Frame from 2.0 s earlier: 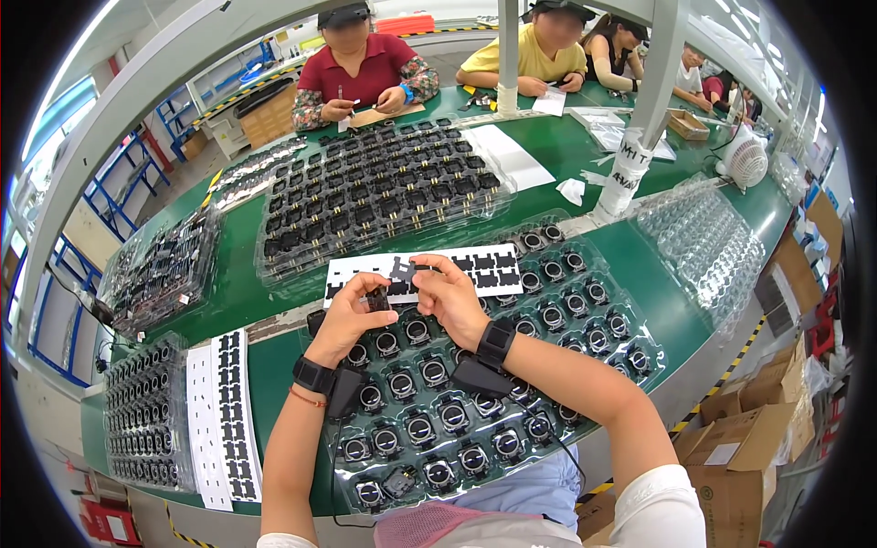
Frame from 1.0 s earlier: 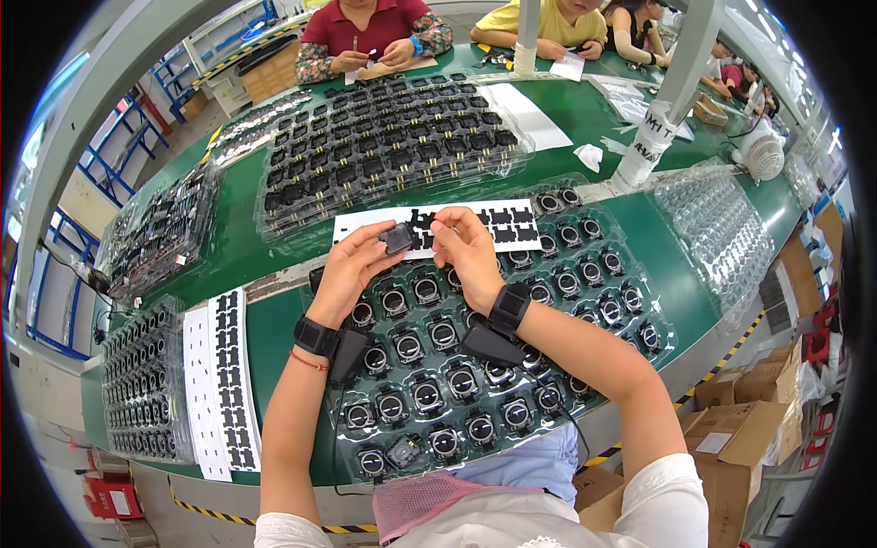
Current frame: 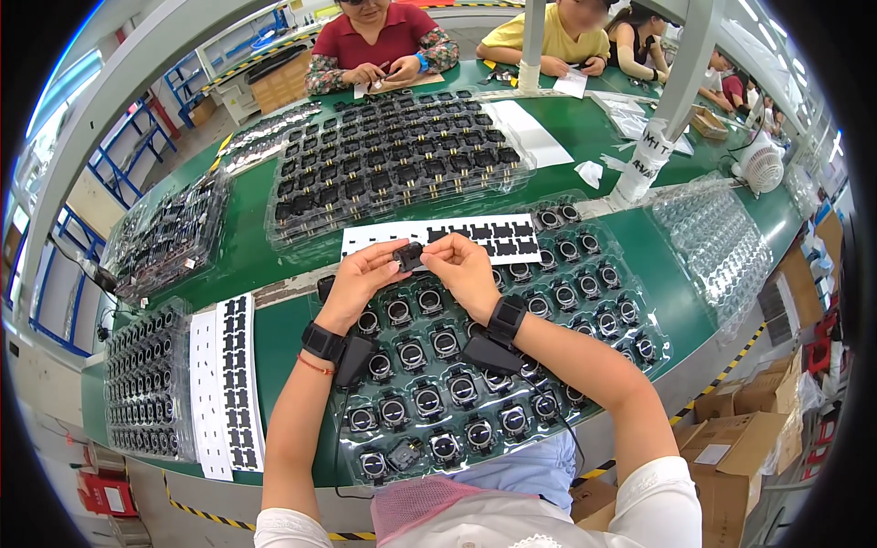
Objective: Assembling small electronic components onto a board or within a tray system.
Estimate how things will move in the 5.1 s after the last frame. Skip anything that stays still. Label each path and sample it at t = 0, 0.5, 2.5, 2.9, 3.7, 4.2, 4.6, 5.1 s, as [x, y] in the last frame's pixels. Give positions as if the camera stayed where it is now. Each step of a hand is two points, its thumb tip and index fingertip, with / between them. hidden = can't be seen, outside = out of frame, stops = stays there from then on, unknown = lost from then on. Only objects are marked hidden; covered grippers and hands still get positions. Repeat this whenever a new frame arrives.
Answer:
white backing sheet with black stickers: [441, 241] [441, 241] [440, 241] [447, 232] [432, 246] [430, 236] [421, 255] [421, 257]
black smartwatch module: [408, 258] [410, 258] [349, 264] [358, 276] hidden hidden hidden hidden
left hand: [397, 264]/[406, 242] [400, 267]/[408, 245] [351, 266]/[338, 256] [353, 267]/[341, 265] [383, 258]/[395, 253] [417, 248]/[422, 238] [424, 272]/[422, 253] [407, 257]/[406, 240]
right hand: [425, 259]/[428, 256] [424, 262]/[425, 259] [434, 278]/[425, 267] [431, 278]/[427, 257] [420, 284]/[413, 268] [447, 257]/[442, 221] [432, 272]/[429, 243] [436, 263]/[432, 245]

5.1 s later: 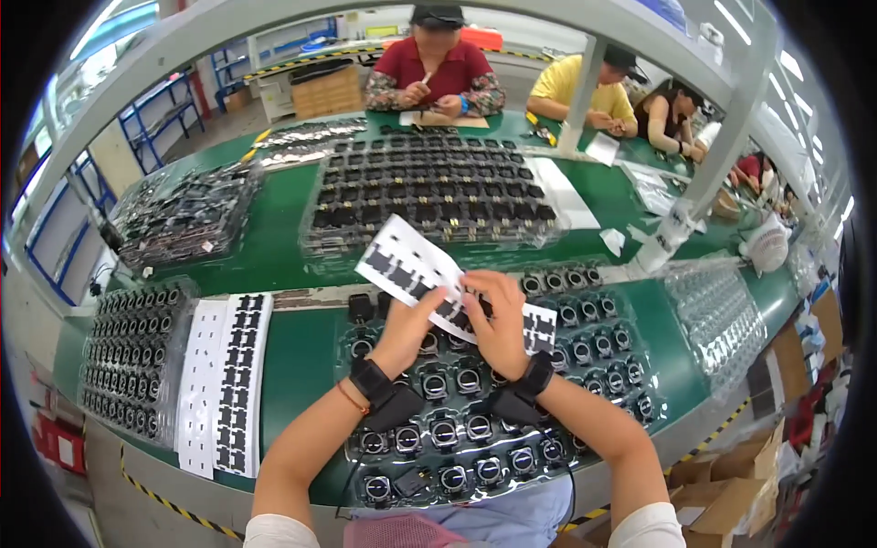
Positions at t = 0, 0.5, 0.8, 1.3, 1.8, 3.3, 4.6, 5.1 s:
white backing sheet with black stickers: [452, 293] [442, 290] [444, 295] [444, 294] [442, 298] [490, 281] [499, 294] [499, 294]
black smartwatch module: hidden hidden hidden hidden hidden [418, 287] [434, 293] [434, 294]
black die-cut sticker: hidden [462, 294] [462, 294] [462, 293] [465, 294] [464, 274] [440, 291] [439, 292]
left hand: [438, 291]/[438, 274] [444, 306]/[438, 282] [442, 311]/[439, 287] [441, 312]/[441, 292] [441, 315]/[442, 292] [423, 282]/[405, 270] [432, 311]/[430, 280] [433, 312]/[432, 282]
right hand: [467, 301]/[466, 284] [460, 304]/[464, 280] [456, 306]/[459, 293] [463, 301]/[467, 296] [472, 293]/[478, 289] [464, 286]/[474, 266] [452, 299]/[452, 291] [453, 298]/[452, 291]

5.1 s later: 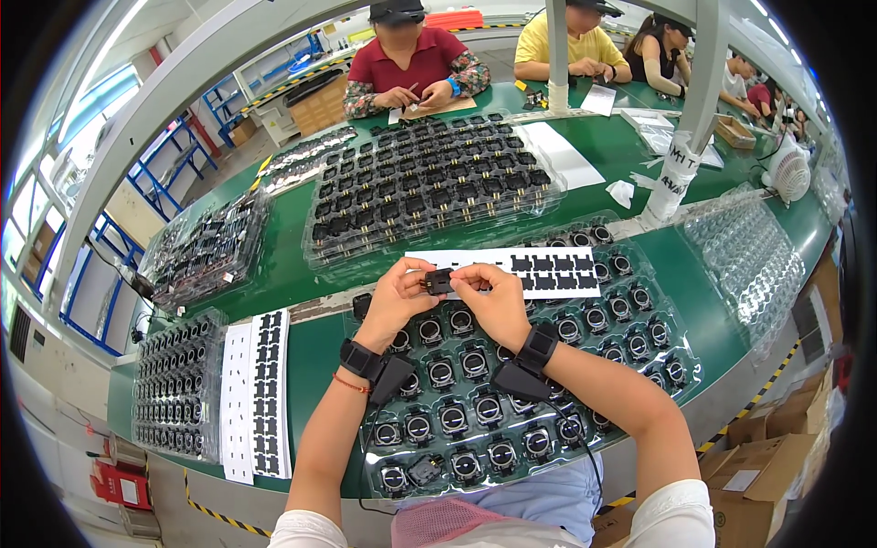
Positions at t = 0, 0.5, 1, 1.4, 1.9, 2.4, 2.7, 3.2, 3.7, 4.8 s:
white backing sheet with black stickers: [502, 271] [502, 271] [502, 271] [502, 271] [497, 275] [502, 256] [513, 257] [514, 258] [473, 255] [490, 289]
black smartwatch module: [437, 282] [439, 282] [411, 275] [410, 275] [383, 270] [397, 265] [416, 273] [419, 285] hidden hidden
left hand: [438, 300]/[432, 271] [438, 302]/[434, 271] [410, 277]/[402, 267] [409, 278]/[399, 266] [391, 267]/[379, 249] [404, 277]/[397, 249] [427, 290]/[419, 255] [426, 302]/[417, 270] [424, 277]/[423, 256] [431, 289]/[435, 278]
right hand: [456, 284]/[456, 276] [455, 286]/[454, 276] [465, 282]/[450, 264] [473, 282]/[457, 268] [468, 301]/[459, 309] [467, 299]/[459, 280] [472, 293]/[476, 246] [475, 291]/[477, 241] [458, 310]/[437, 272] [449, 294]/[458, 287]

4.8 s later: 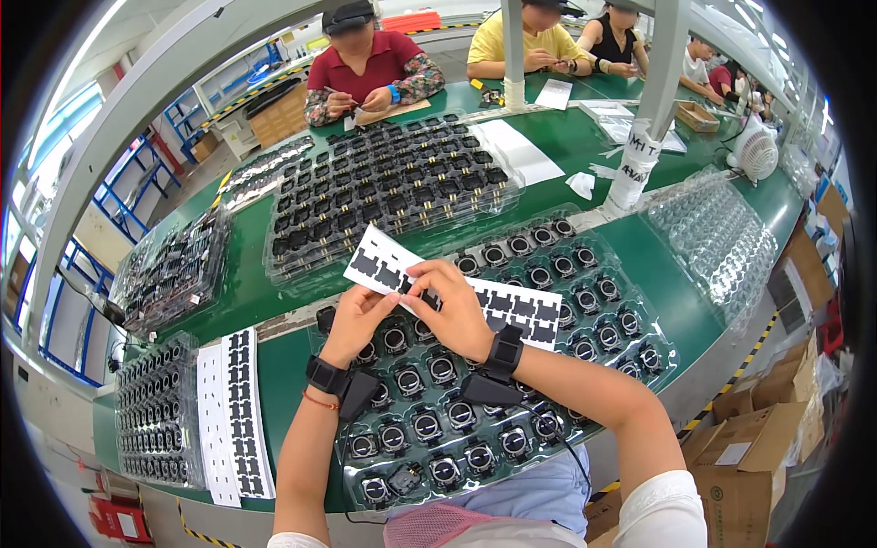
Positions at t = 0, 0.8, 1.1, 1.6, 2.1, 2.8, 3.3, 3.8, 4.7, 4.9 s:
white backing sheet with black stickers: [452, 292] [453, 295] [454, 295] [452, 297] [454, 295] [452, 295] [454, 287] [486, 278] [505, 284] [505, 284]
black die-cut sticker: hidden hidden hidden hidden [416, 287] [417, 281] [435, 260] [424, 266] [414, 262] [408, 279]
left hand: [393, 296]/[396, 285] [397, 297]/[399, 283] [396, 298]/[401, 286] [396, 298]/[400, 284] [399, 302]/[400, 287] [399, 302]/[400, 286] [380, 284]/[381, 260] [415, 286]/[406, 290] [410, 280]/[391, 255] [400, 297]/[389, 271]
right hand: [411, 301]/[419, 292] [417, 294]/[420, 293] [410, 303]/[421, 292] [416, 297]/[420, 293] [419, 294]/[420, 288] [426, 281]/[425, 280] [448, 259]/[443, 264] [438, 263]/[436, 262] [425, 269]/[424, 255] [424, 272]/[424, 262]

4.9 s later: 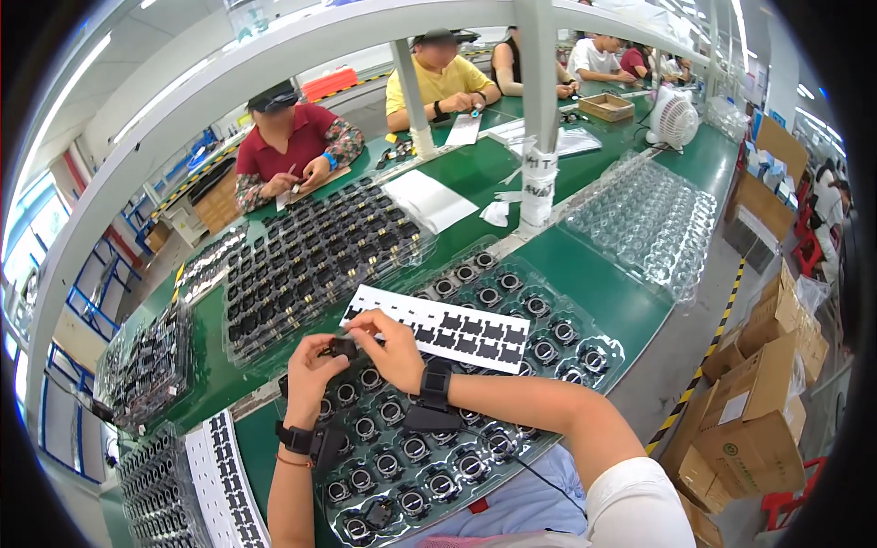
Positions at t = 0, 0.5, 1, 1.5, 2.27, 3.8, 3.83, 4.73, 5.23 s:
white backing sheet with black stickers: [436, 327] [436, 327] [436, 327] [436, 327] [438, 326] [433, 319] [429, 318] [418, 330] [423, 333]
black smartwatch module: [343, 348] [345, 343] [349, 347] [332, 348] [320, 348] [355, 342] [355, 342] hidden hidden
left hand: [344, 359]/[331, 338] [347, 360]/[334, 335] [351, 364]/[341, 338] [335, 353]/[325, 340] [323, 350]/[316, 337] [351, 338]/[346, 329] [350, 337]/[346, 329] [341, 338]/[345, 331] [347, 340]/[351, 332]
right hand: [358, 333]/[356, 325] [362, 340]/[361, 334] [361, 345]/[361, 339] [364, 341]/[351, 326] [381, 344]/[365, 344] [375, 344]/[364, 307] [374, 344]/[361, 307] [362, 343]/[361, 329] [362, 339]/[365, 333]

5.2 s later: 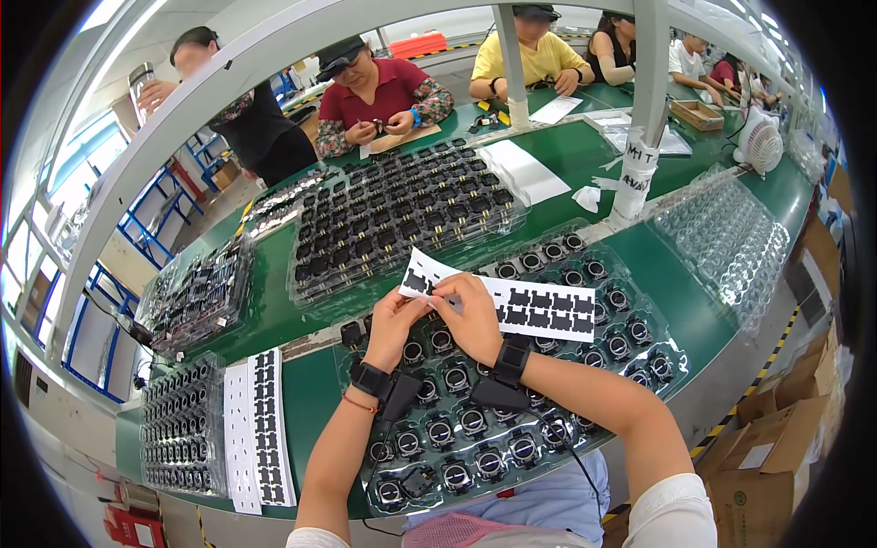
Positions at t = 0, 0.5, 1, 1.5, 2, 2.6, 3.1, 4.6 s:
white backing sheet with black stickers: [497, 304] [496, 300] [495, 301] [513, 302] [561, 303] stops
black smartwatch module: hidden hidden hidden hidden hidden [426, 303] [423, 305] [408, 305]
black die-cut sticker: hidden [433, 286] [438, 286] [444, 281] [451, 276] [443, 291] [425, 303] [409, 302]
left hand: [421, 298]/[426, 291] [425, 302]/[424, 285] [425, 302]/[424, 289] [430, 291]/[438, 269] [447, 290]/[455, 280] [422, 310]/[416, 307] [429, 322]/[423, 292] [411, 310]/[410, 289]
right hand: [437, 300]/[443, 293] [440, 300]/[443, 295] [448, 291]/[448, 288] [435, 304]/[428, 299] [461, 276]/[458, 254] [453, 279]/[450, 275] [440, 294]/[434, 285] [434, 309]/[424, 282]

